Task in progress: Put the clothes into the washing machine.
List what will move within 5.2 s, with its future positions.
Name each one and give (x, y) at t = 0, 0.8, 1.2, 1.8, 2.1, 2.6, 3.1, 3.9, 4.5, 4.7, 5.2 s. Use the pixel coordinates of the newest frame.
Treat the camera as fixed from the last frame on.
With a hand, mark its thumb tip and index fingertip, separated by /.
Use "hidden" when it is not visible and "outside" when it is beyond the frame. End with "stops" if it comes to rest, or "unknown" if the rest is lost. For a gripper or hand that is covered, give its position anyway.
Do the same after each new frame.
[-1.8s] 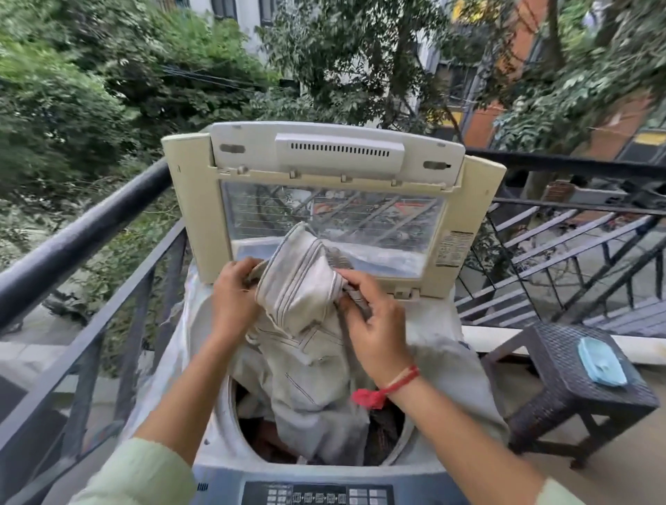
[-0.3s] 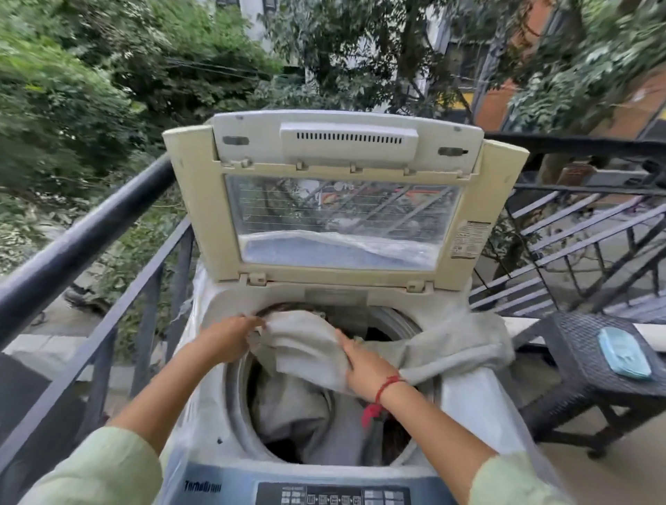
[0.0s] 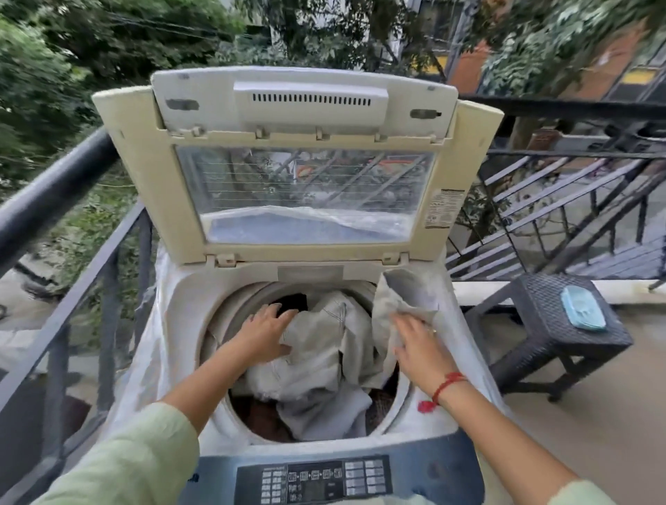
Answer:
light grey striped garment: (328, 354) (322, 368) (312, 375) (317, 379) (316, 367) (267, 431) stops
blue denim garment: hidden hidden hidden hidden hidden hidden (455, 450) (455, 450) (441, 444) (454, 438) (576, 416)
left hand: (290, 347)/(295, 306) (304, 376)/(306, 353) (297, 405)/(291, 343) (303, 416)/(296, 360) (309, 370)/(299, 354) (460, 333)/(455, 313) (559, 425)/(554, 397) (451, 467)/(444, 455) (433, 445)/(446, 427) (430, 442)/(442, 413) (485, 441)/(478, 393)
right hand: (399, 347)/(388, 318) (377, 381)/(371, 340) (364, 427)/(361, 376) (340, 439)/(344, 379) (339, 369)/(351, 342) (538, 383)/(541, 365) outside (477, 489)/(473, 487) (453, 455)/(447, 443) (463, 457)/(461, 445) (595, 440)/(594, 430)

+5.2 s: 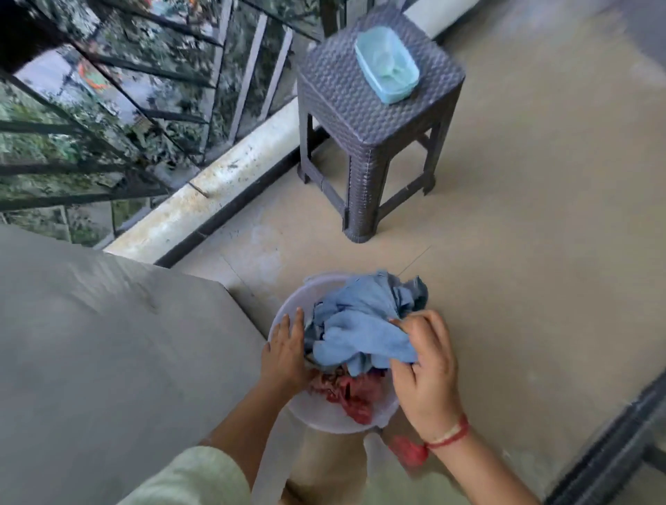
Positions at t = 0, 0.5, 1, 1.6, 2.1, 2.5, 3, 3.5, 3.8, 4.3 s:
blue denim garment: (364, 323) hidden hidden hidden outside outside outside outside outside outside
left hand: (324, 361)/(294, 305) (83, 246)/(114, 239) unknown

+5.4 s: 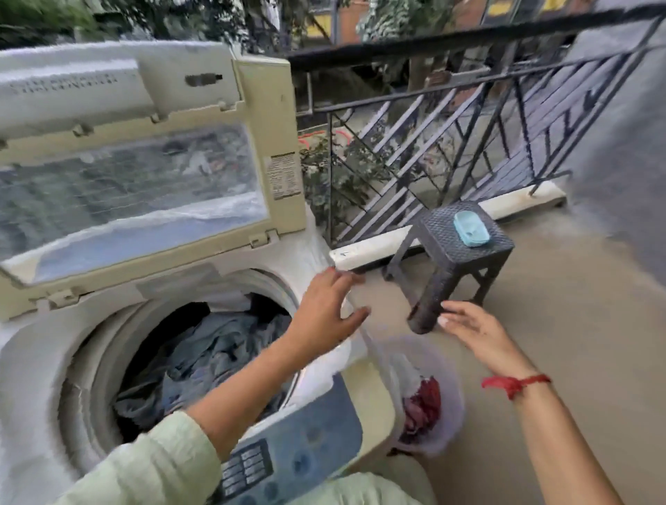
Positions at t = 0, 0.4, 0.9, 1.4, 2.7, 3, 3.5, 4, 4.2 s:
red leaf-patterned curtain: (421, 408) (421, 408) (421, 408) (400, 397) (395, 248) (257, 256) (213, 295) (239, 259) (223, 269)
left hand: (371, 307)/(362, 280) (435, 352)/(428, 340) (402, 388)/(396, 383) (374, 398)/(372, 380) (324, 203)/(331, 184) (170, 249)/(168, 187) (132, 305)/(136, 281) (74, 292)/(64, 278) (80, 292)/(71, 274)
right hand: (437, 327)/(436, 310) (495, 398)/(494, 387) (439, 410)/(433, 405) (404, 408)/(395, 403) (401, 163)/(411, 128) (212, 155)/(191, 103) (240, 339)/(241, 279) (365, 201)/(345, 205) (296, 206)/(277, 216)

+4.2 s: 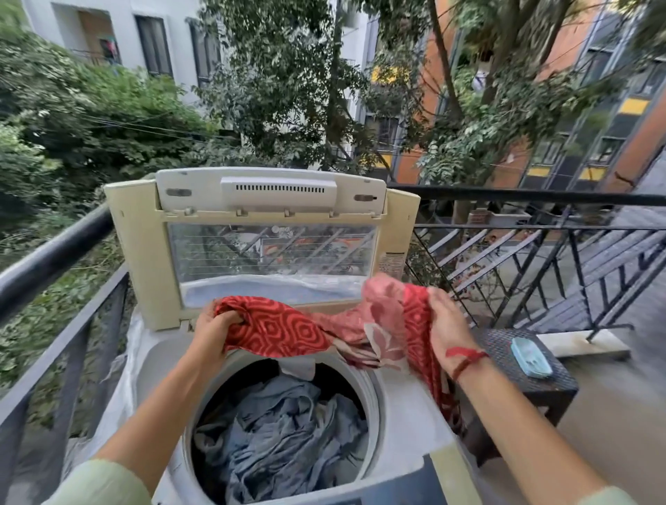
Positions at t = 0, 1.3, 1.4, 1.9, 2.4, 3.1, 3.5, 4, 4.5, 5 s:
red leaf-patterned curtain: (354, 328) (304, 291) (305, 335) (352, 415) (357, 378) (336, 417) (360, 423) (319, 396) (338, 423) (314, 376)
left hand: (241, 320)/(241, 305) (204, 273)/(203, 267) (201, 297)/(199, 292) (324, 408)/(305, 356) (345, 344)/(348, 336) (309, 370)/(299, 338) (381, 361)/(375, 354) (214, 374)/(226, 349) (388, 409)/(376, 361) (258, 322)/(278, 290)
right hand: (419, 293)/(405, 297) (360, 261)/(354, 248) (273, 319)/(263, 299) (379, 358)/(395, 325) (423, 347)/(412, 332) (376, 368)/(375, 351) (427, 363)/(427, 374) (289, 421)/(278, 416) (415, 367)/(422, 382) (363, 321)/(354, 307)

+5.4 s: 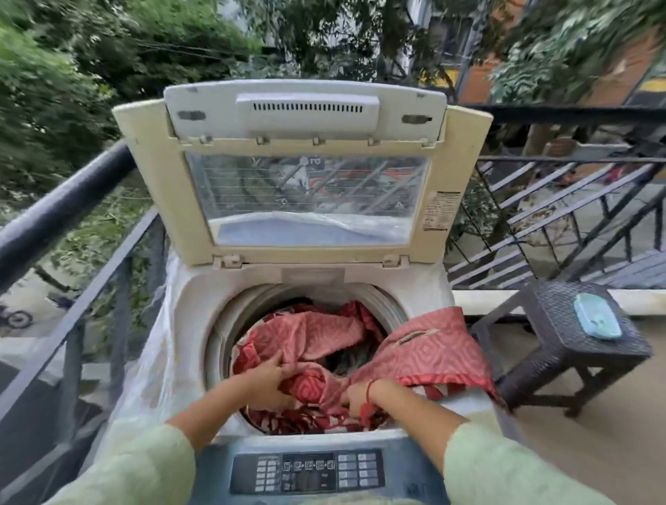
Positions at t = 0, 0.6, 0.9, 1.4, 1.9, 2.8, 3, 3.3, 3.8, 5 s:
red leaf-patterned curtain: (328, 364) (347, 359) (354, 358) (353, 317) (355, 354) (345, 276) (307, 280) (309, 357) (303, 357) (318, 382)
left hand: (301, 410)/(301, 365) (406, 385)/(445, 327) (421, 368)/(443, 340) (243, 306)/(267, 270) (334, 367)/(354, 297) (272, 268)/(286, 225) (228, 323)/(238, 279) (296, 358)/(293, 350) (281, 360)/(281, 283) (288, 393)/(296, 351)
right hand: (349, 415)/(344, 404) (477, 395)/(480, 375) (513, 398)/(502, 384) (356, 292)/(343, 243) (389, 335)/(395, 287) (352, 270)/(331, 247) (294, 334)/(285, 296) (331, 383)/(328, 363) (318, 364)/(307, 298) (330, 408)/(327, 369)

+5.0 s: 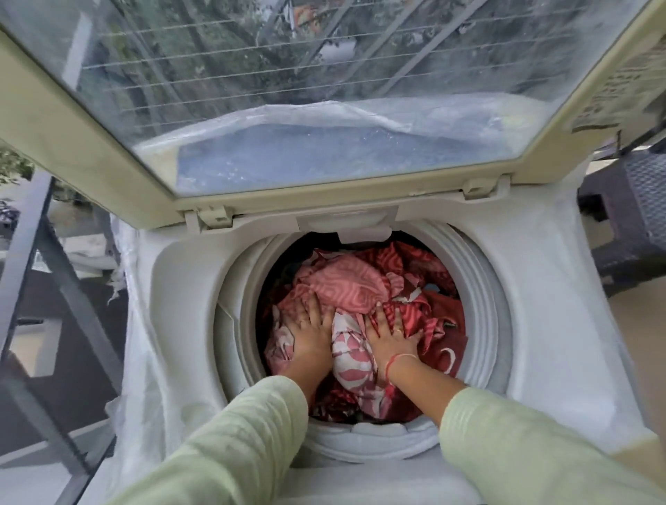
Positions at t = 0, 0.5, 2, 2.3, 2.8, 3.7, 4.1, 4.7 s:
red leaf-patterned curtain: (359, 333) (348, 307) hidden hidden hidden hidden (347, 285) (347, 285)
white and beige cloths: hidden hidden (514, 361) (514, 361) (523, 362) (665, 361) outside (579, 362)
left hand: (325, 347)/(327, 298) (383, 344)/(372, 306) (519, 369)/(517, 355) (488, 368)/(487, 349) (508, 383)/(508, 358) outside/(655, 330) outside unknown
right hand: (377, 362)/(367, 315) (488, 352)/(485, 305) (533, 397)/(532, 383) (510, 386)/(522, 371) (527, 369)/(528, 371) outside outside outside

